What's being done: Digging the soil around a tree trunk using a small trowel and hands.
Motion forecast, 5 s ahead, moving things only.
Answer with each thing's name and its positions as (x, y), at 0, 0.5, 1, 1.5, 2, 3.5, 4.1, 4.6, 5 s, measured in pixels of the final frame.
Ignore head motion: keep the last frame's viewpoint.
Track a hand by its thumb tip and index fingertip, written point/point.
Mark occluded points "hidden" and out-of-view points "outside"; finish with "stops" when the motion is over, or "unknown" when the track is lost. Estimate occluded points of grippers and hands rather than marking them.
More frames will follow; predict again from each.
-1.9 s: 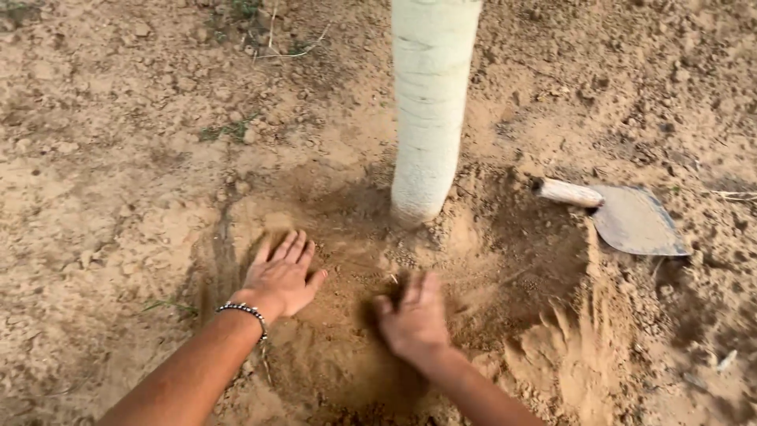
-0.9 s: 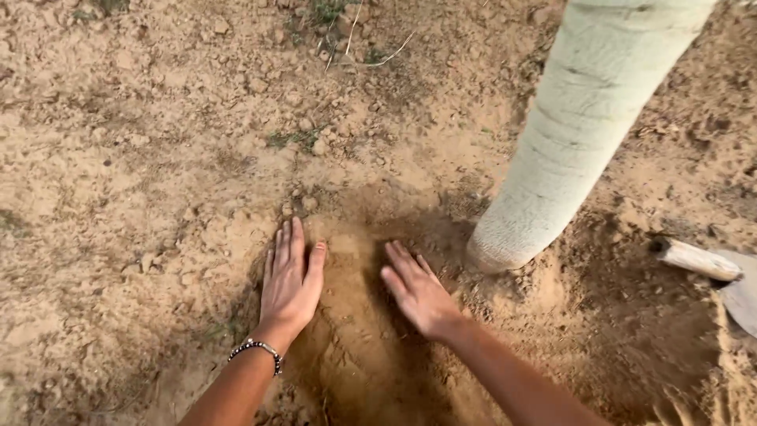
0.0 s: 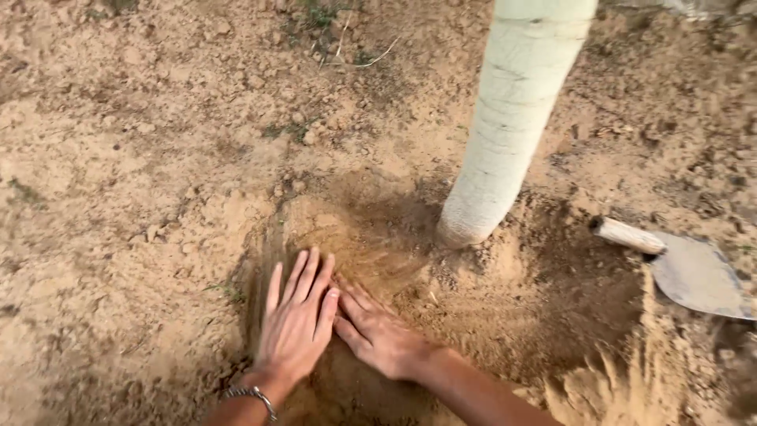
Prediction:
small metal trowel with wooden handle: (683, 265) (683, 265) (683, 265) (693, 257) (698, 245) (604, 118) (576, 189) (567, 190) (544, 157)
left hand: (314, 282)/(301, 241) (451, 256)/(461, 252) (520, 267)/(520, 244) (535, 239)/(537, 230) (540, 234)/(544, 210) (550, 175)/(511, 142) (540, 179)/(509, 146) (544, 171)/(499, 148) (537, 164)/(485, 149)
right hand: (336, 317)/(336, 275) (497, 305)/(467, 250) (626, 273)/(586, 237) (593, 243)/(596, 208) (622, 198)/(619, 173) (645, 24)/(640, 64) (593, 127)/(599, 134) (590, 140)/(589, 145) (572, 127)/(583, 128)

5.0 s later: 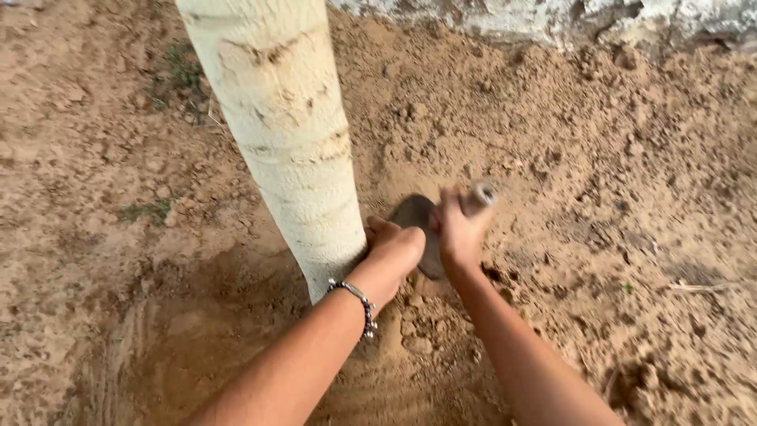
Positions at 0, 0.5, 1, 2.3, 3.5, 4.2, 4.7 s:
small metal trowel with wooden handle: (423, 227) (469, 242) (467, 271) (549, 187) (486, 305) (525, 255) (541, 180)
left hand: (416, 238)/(366, 219) (422, 231)/(378, 215) (432, 325)/(411, 310) (513, 268)/(492, 261) (422, 415)/(410, 337) (475, 315)/(439, 284) (469, 254)/(422, 225)
right hand: (447, 192)/(457, 193) (479, 185)/(485, 198) (505, 228)/(513, 240) (578, 121)/(579, 153) (517, 247)/(513, 249) (583, 216)/(620, 202) (570, 113)/(570, 136)

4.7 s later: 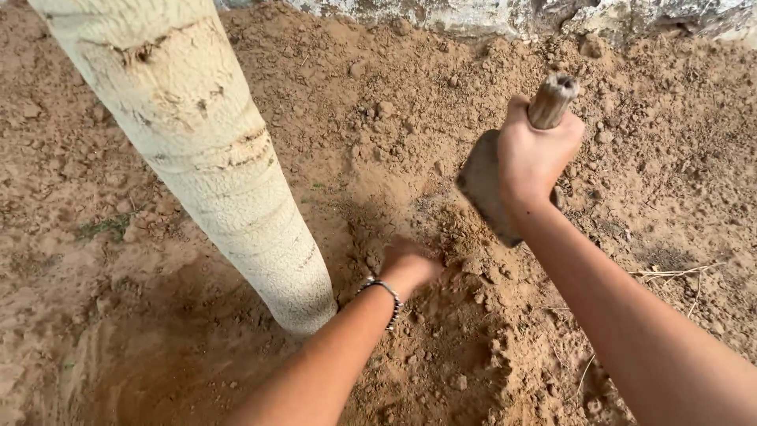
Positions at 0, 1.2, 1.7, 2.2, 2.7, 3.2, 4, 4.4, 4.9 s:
small metal trowel with wooden handle: (490, 178) (446, 313) (481, 297) (476, 183) (394, 249) (418, 284) (536, 300) (535, 250) (377, 295)
left hand: (430, 255)/(383, 227) (394, 371)/(370, 347) (426, 331)/(388, 286) (428, 239)/(409, 230) (417, 304)/(402, 281) (388, 374)/(386, 364) (461, 306)/(464, 314) (475, 302)/(459, 283) (345, 365)/(332, 360)
right hand: (515, 107)/(516, 130) (485, 265)/(481, 263) (539, 252)/(556, 240) (509, 118)/(508, 144) (402, 192)/(411, 205) (436, 232)/(446, 236) (608, 247)/(605, 236) (573, 164)/(572, 213) (354, 284)/(359, 296)

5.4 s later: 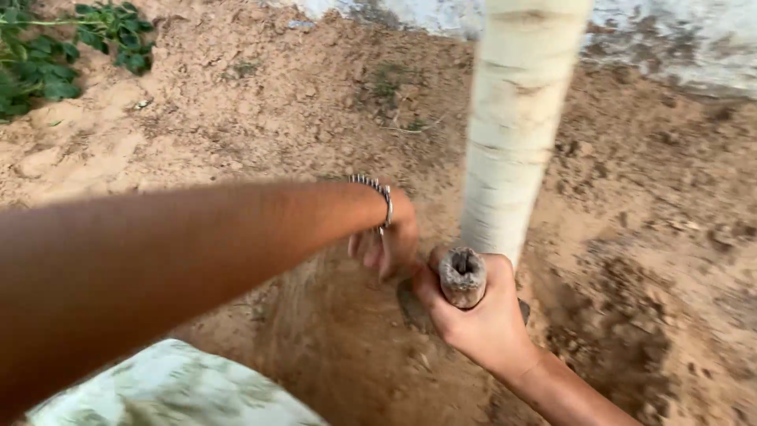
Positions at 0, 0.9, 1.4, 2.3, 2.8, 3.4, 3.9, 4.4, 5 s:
small metal trowel with wooden handle: (459, 290) (366, 178) (452, 168) (431, 172) (435, 174) (426, 175) (426, 197) (431, 198) (434, 203)
left hand: (384, 286)/(388, 276) (374, 185)/(377, 186) (444, 206)/(449, 205) (410, 194)/(404, 195) (412, 191)/(405, 191) (415, 204)/(417, 195) (405, 206)/(414, 191) (407, 208)/(415, 188) (408, 205)/(412, 195)
right hand: (417, 276)/(434, 291) (363, 127)/(368, 148) (454, 117)/(456, 137) (463, 133)/(460, 144) (456, 135)/(455, 140) (451, 136)/(447, 147) (454, 149)/(454, 156) (464, 161)/(461, 169) (468, 161)/(470, 171)

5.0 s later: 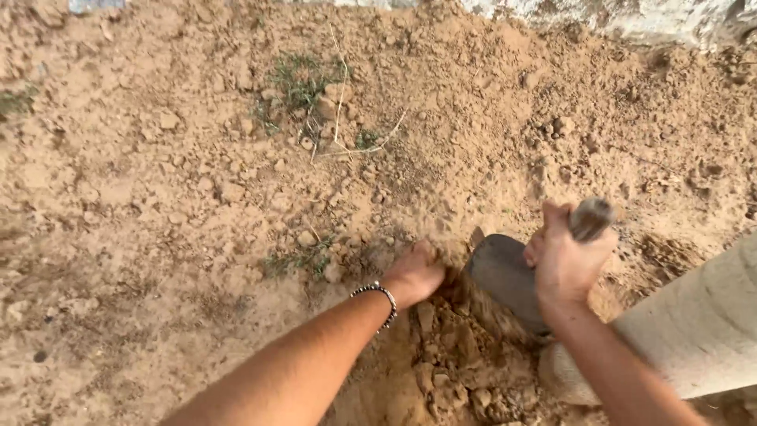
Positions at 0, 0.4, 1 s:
small metal trowel with wooden handle: (513, 275) (493, 268) (476, 273)
left hand: (436, 267)/(419, 239) (429, 273)/(422, 255) (435, 264)/(418, 257)
right hand: (549, 196)/(560, 212) (528, 208)/(532, 230) (498, 217)/(504, 232)

